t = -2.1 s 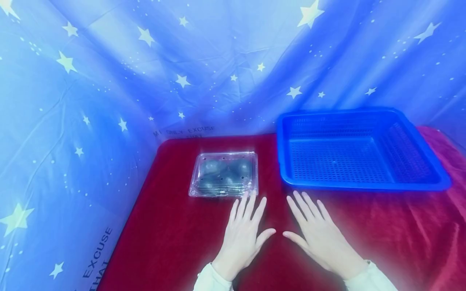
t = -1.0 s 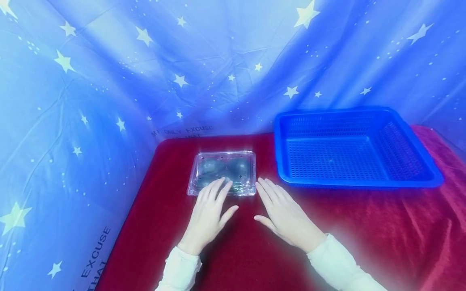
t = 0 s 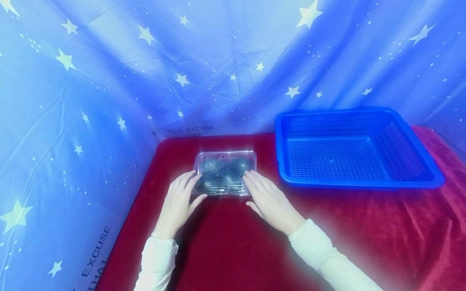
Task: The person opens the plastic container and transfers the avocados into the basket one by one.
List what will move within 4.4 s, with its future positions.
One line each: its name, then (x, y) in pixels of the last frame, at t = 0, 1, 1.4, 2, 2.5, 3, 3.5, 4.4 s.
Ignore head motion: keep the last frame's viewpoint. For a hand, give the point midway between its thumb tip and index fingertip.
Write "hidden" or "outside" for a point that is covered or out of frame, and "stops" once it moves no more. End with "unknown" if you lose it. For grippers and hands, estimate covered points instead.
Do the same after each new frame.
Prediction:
right hand: (251, 192) (248, 185) stops

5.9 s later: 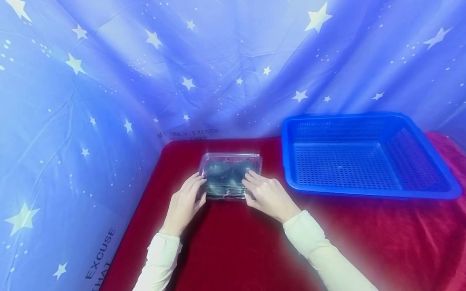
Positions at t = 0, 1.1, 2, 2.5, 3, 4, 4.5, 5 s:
clear plastic clamshell container: (230, 176) (230, 176) (228, 175) (227, 175) (227, 174) (226, 169) stops
left hand: (210, 186) (206, 182) (203, 169) (200, 161) (199, 156) (198, 148) (202, 146) (207, 153)
right hand: (250, 187) (248, 182) (253, 168) (255, 161) (259, 157) (261, 146) (262, 144) (260, 160)

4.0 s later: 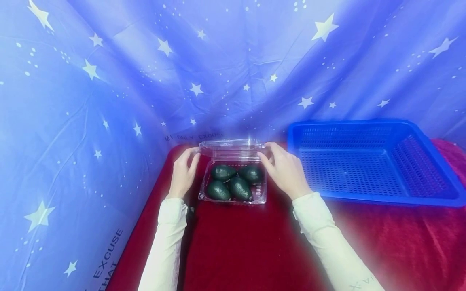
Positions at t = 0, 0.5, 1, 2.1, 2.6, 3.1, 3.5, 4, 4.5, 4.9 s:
dark green avocado: (250, 174) (250, 174) (250, 174) (250, 174) (250, 174) (249, 175) (249, 175) (247, 172) (251, 169) (262, 163)
left hand: (205, 151) (209, 150) (213, 156) (213, 167) (211, 170) (213, 176) stops
right hand: (267, 150) (268, 148) (266, 164) (265, 175) (256, 174) (252, 178) (252, 178) (252, 174) (255, 170) (267, 164)

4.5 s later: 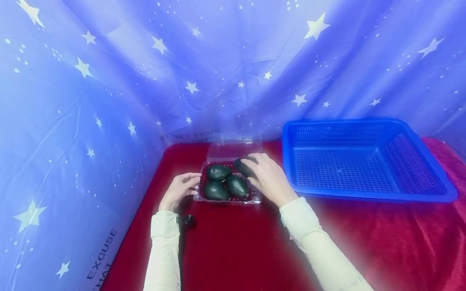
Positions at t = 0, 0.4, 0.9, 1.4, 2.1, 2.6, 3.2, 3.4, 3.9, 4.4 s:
dark green avocado: (246, 167) (257, 162) (270, 161) (281, 157) (299, 157) (304, 160) (305, 168) (305, 169) (305, 172) (305, 175)
right hand: (251, 169) (262, 162) (275, 160) (287, 159) (306, 157) (311, 160) (309, 166) (309, 167) (310, 171) (304, 162)

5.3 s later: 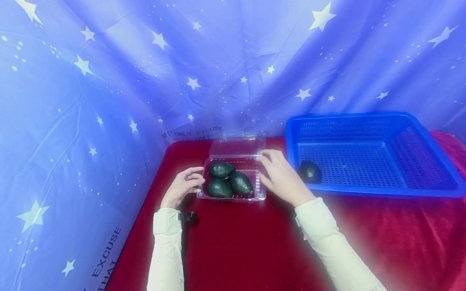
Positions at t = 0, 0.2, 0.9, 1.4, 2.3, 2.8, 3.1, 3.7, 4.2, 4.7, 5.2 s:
dark green avocado: (241, 184) (241, 184) (240, 183) (239, 182) (249, 166) (264, 153) (273, 149) (291, 146) (303, 145) (306, 150) (306, 152)
right hand: (264, 166) (257, 171) (244, 183) (242, 184) (254, 166) (269, 153) (278, 149) (298, 144) (309, 141) (313, 146) (312, 149)

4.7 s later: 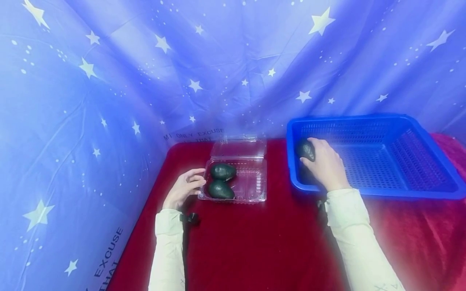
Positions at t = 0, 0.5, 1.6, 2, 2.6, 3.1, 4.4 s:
right hand: (313, 148) (312, 150) (308, 148) (292, 145) (264, 158) (243, 169) (225, 184)

